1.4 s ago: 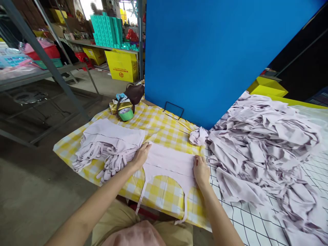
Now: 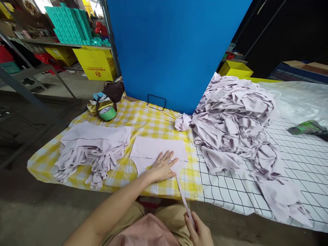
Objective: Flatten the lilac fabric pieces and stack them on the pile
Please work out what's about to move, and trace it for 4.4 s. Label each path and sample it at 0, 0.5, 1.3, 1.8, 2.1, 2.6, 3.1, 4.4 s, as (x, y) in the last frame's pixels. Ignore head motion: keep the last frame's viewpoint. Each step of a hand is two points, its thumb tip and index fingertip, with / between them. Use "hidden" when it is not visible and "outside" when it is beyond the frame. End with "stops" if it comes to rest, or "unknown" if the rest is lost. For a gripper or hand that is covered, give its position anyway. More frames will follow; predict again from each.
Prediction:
left hand: (175, 174)/(178, 159) (175, 174)/(178, 159) (182, 195)/(184, 195) (180, 193)/(180, 197) (176, 189)/(178, 193) (177, 186)/(175, 188) (174, 169)/(173, 172) (169, 156)/(172, 157)
right hand: (183, 215)/(184, 223) (206, 241)/(192, 222) (179, 192)/(181, 207) (176, 192)/(180, 205) (177, 192)/(181, 208) (177, 190)/(179, 177) (179, 173)/(177, 176) (178, 155)/(174, 158)

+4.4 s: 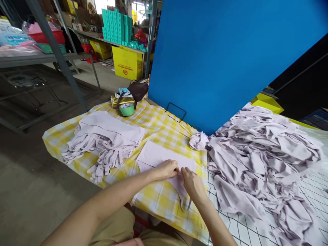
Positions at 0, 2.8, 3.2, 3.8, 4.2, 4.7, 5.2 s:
lilac fabric top with straps: (165, 161) (168, 169) (168, 168) stops
left hand: (177, 173)/(179, 175) (146, 173)/(154, 164) (146, 173)/(155, 164) (149, 170)/(156, 172) (150, 179)/(156, 174) stops
right hand: (187, 176)/(182, 177) (124, 221)/(117, 229) unknown

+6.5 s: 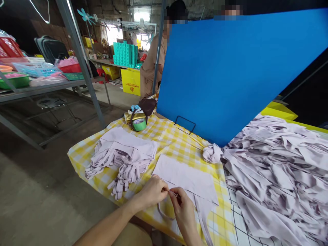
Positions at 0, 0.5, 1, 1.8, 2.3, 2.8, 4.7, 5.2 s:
lilac fabric top with straps: (186, 182) (186, 178) (184, 174) (184, 176) (184, 176) (185, 173) (186, 182) (186, 181)
left hand: (166, 190)/(168, 195) (170, 186)/(171, 187) (172, 180)/(171, 180) (174, 177)/(171, 179) (174, 176)/(171, 179) (174, 177)/(171, 178) (166, 177)/(171, 182) (179, 191)/(187, 186)
right hand: (170, 191)/(169, 194) (172, 184)/(170, 187) (178, 178)/(179, 185) (181, 176)/(179, 181) (181, 177)/(179, 182) (183, 177)/(178, 180) outside/(157, 225) (208, 238)/(208, 236)

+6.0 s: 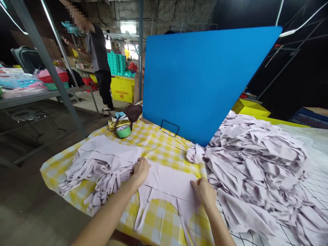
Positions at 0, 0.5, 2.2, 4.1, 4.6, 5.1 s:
lilac fabric top with straps: (169, 184) (171, 180) (85, 183) (109, 152) stops
lilac fabric top with straps: (244, 217) hidden hidden (217, 208) (177, 222) (160, 208)
left hand: (148, 165)/(144, 161) (152, 154)/(151, 157) (52, 146)/(59, 150) (176, 212)/(177, 190) (162, 201)/(165, 196) (152, 186)/(151, 190)
right hand: (194, 181)/(196, 184) (194, 174)/(196, 176) (129, 195)/(131, 201) (217, 210)/(219, 223) (194, 188)/(193, 197) (164, 213)/(161, 216)

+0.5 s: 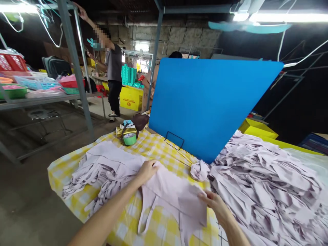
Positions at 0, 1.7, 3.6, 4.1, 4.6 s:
lilac fabric top with straps: (175, 195) (100, 188) (116, 158) stops
lilac fabric top with straps: hidden hidden (225, 234) (181, 245) (162, 226)
left hand: (157, 166)/(156, 169) (71, 147)/(74, 152) (179, 233)/(181, 208) (166, 218)/(168, 213) (155, 200)/(153, 204)
right hand: (200, 192)/(201, 194) (140, 205)/(141, 211) (225, 236)/outside (201, 207)/(199, 217) (166, 232)/(163, 236)

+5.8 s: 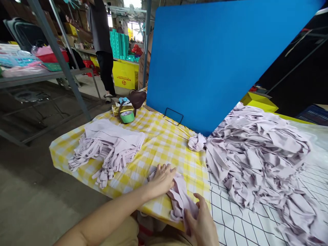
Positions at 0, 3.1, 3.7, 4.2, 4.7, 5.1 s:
lilac fabric top with straps: (176, 193) (163, 192) (161, 187) (167, 186) (163, 183) (165, 181)
left hand: (172, 183)/(178, 172) (148, 201)/(145, 204) (150, 167)/(145, 172) (156, 166)/(156, 170) (150, 162)/(149, 165) (151, 163)/(143, 165)
right hand: (188, 206)/(193, 197) (161, 204)/(155, 207) (185, 197)/(190, 208) (194, 176)/(192, 181) (192, 176)/(192, 178) (195, 177)/(194, 184)

